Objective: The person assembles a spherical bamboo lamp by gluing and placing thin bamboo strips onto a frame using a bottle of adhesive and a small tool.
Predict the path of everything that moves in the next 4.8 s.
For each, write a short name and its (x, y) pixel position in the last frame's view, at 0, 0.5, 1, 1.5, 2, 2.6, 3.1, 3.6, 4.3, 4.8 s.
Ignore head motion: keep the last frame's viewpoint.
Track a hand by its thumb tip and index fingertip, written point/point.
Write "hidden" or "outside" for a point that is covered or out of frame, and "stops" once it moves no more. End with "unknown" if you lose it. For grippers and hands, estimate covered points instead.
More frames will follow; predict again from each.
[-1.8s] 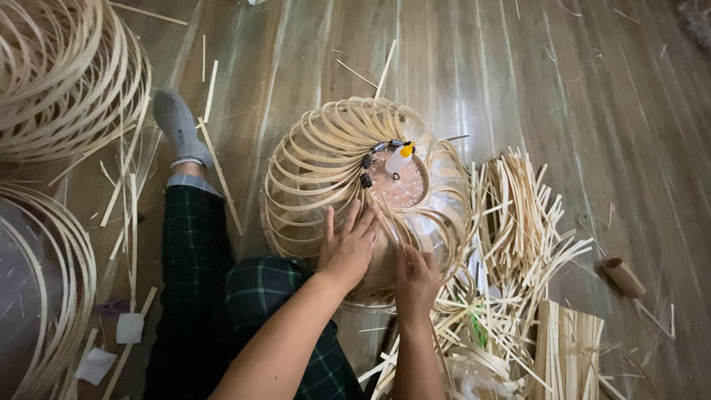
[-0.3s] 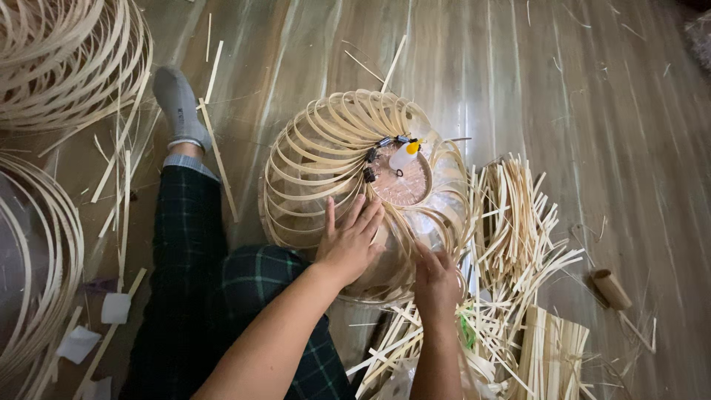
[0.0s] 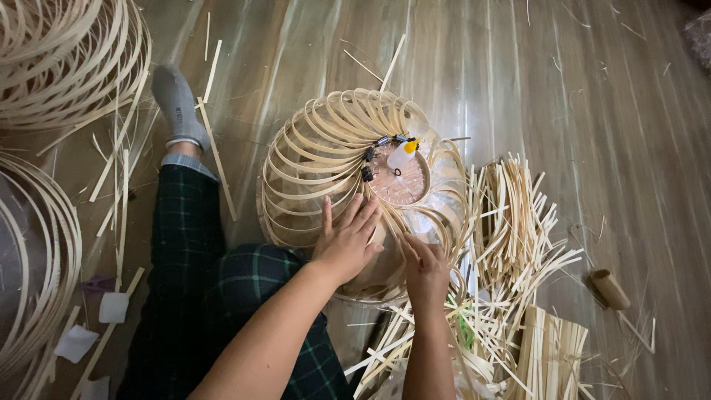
white glue bottle with yellow nozzle: (401, 154) (401, 154) (401, 154) (401, 154) (401, 154) (401, 154) (401, 154) (405, 155) (429, 206) (403, 223)
right hand: (407, 248)/(409, 235) (405, 243)/(407, 230) (405, 243)/(406, 231) (405, 241)/(407, 229) (404, 240)/(405, 228) (403, 238)/(406, 228) (411, 221)/(417, 212) (395, 161)/(427, 143) (414, 209)/(420, 208) (397, 229)/(410, 215)

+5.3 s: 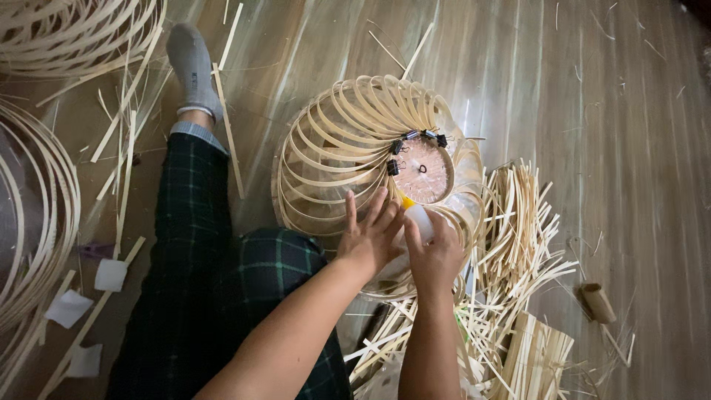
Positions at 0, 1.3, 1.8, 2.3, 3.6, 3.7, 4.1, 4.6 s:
white glue bottle with yellow nozzle: (418, 219) (422, 226) (422, 226) (449, 210) (431, 164) stops
black binder clip: (441, 140) (441, 140) (441, 140) (441, 140) (446, 155) (445, 156) (473, 175) (414, 210)
left hand: (404, 251)/(402, 205) (401, 249)/(404, 203) (401, 247)/(404, 205) (402, 247)/(406, 203) (397, 267)/(410, 219) (396, 267)/(410, 220) (397, 269)/(410, 221) (395, 261)/(407, 221)
right hand: (408, 220)/(426, 210) (414, 225)/(429, 220) (416, 226)/(430, 221) (440, 219)/(446, 207) (446, 163)/(451, 155) (447, 164)/(451, 157) (476, 182)/(475, 182) (417, 214)/(424, 209)

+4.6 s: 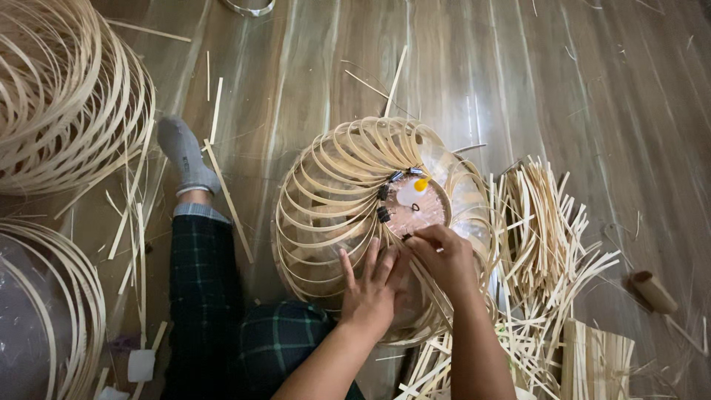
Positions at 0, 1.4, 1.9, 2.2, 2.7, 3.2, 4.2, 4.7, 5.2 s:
knife with wooden handle: (403, 362) (403, 362) (403, 362) (403, 362) (403, 362) (403, 362) (402, 362) outside outside
round bamboo lamp on frame: (381, 229) (381, 229) (381, 229) (381, 231) (382, 238) (398, 230) (391, 236) (394, 227) (393, 225)
left hand: (404, 292)/(404, 250) (395, 286)/(405, 257) (409, 292)/(411, 256) (408, 295)/(410, 257) (366, 279)/(353, 246) (340, 276)/(327, 251) (340, 272)/(329, 251) (329, 276)/(306, 257) (322, 272)/(302, 260)
right hand: (412, 241)/(419, 234) (424, 246)/(430, 228) (414, 331)/(414, 316) (373, 360)/(370, 349) (367, 341)/(359, 335) (420, 342)/(414, 338) (399, 365)/(404, 367) outside/(522, 399) (438, 395)/(438, 381)

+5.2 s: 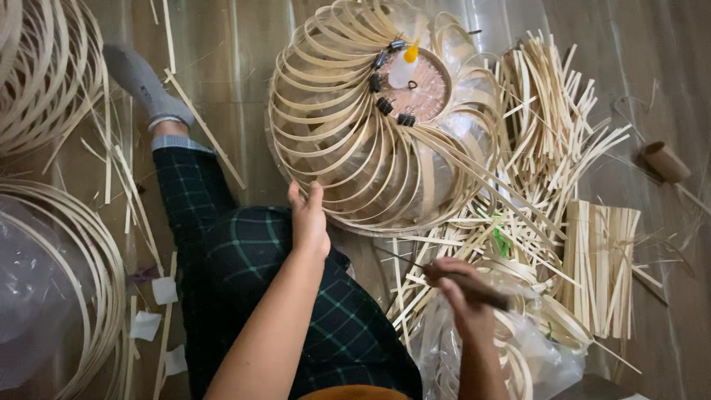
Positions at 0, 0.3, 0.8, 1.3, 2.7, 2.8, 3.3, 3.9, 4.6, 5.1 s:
knife with wooden handle: (447, 278) (418, 272) (398, 262) (378, 254) (378, 257) (365, 252) (333, 214) (321, 210) (319, 207) (373, 238)
left hand: (316, 184)/(297, 178) (315, 183)/(298, 179) (314, 183)/(298, 180) (318, 181)/(299, 179) (400, 267)/(409, 234) (388, 228)/(401, 222) (341, 187)/(347, 179) (330, 183)/(337, 175) (333, 184)/(339, 174) (400, 231)/(405, 218)
right hand: (444, 282)/(444, 270) (412, 279)/(415, 264) (396, 272)/(398, 258) (379, 258)/(383, 244) (363, 246)/(363, 226) (411, 232)/(413, 211) (426, 253)/(429, 249) (375, 237)/(383, 235) (374, 237)/(380, 237) (370, 246)/(375, 236)

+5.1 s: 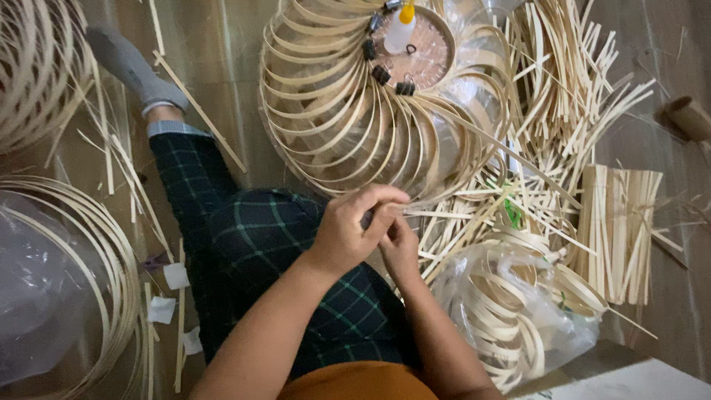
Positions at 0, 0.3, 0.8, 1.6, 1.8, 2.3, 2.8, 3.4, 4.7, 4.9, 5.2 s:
knife with wooden handle: (368, 218) (390, 212) (406, 231) (388, 240) (408, 205) (376, 224) (405, 206) (380, 212) (366, 209) (402, 234) (430, 222)
left hand: (401, 206)/(407, 193) (347, 183)/(365, 165) (306, 159)/(306, 148) (312, 161)/(305, 147) (316, 162)/(302, 147) (326, 162)/(309, 141) (334, 166)/(311, 143) (344, 173)/(318, 137) (387, 201)/(395, 190) (419, 241)/(425, 208) (356, 184)/(355, 167)
right hand: (374, 222)/(378, 212) (374, 213)/(376, 204) (393, 230)/(396, 216) (375, 236)/(380, 222) (384, 210)/(387, 202) (358, 225)/(367, 211) (385, 207)/(388, 198) (363, 214)/(365, 200) (374, 214)/(376, 205) (383, 218)/(385, 206) (418, 215)/(414, 207)

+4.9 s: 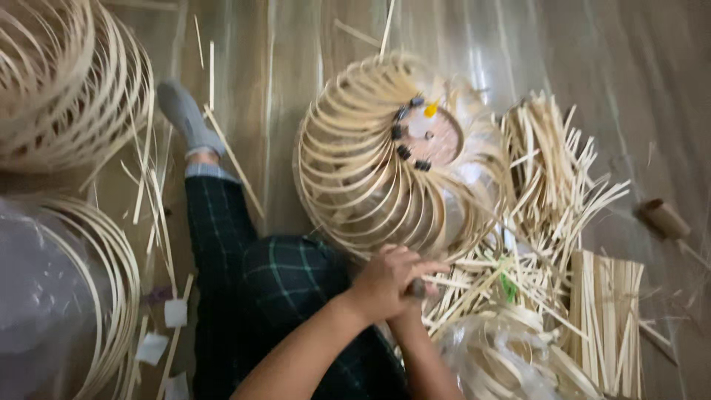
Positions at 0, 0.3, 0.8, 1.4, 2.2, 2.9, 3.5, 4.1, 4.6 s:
knife with wooden handle: (414, 287) (437, 280) (432, 281) (429, 280) (425, 281) (434, 276) (421, 286) (444, 299) (432, 292)
left hand: (433, 293)/(439, 264) (378, 238)/(377, 223) (377, 248)/(375, 218) (372, 247)/(375, 217) (369, 248)/(376, 217) (363, 244)/(375, 216) (362, 242)/(366, 221) (365, 232)/(368, 212) (362, 224)/(363, 208)
right hand: (395, 272)/(397, 261) (426, 273)/(423, 265) (418, 273)/(418, 264) (419, 275)/(422, 263) (408, 280)/(416, 266) (425, 277)/(430, 267) (406, 291)/(413, 278) (432, 305)/(440, 292) (417, 298)/(425, 285)

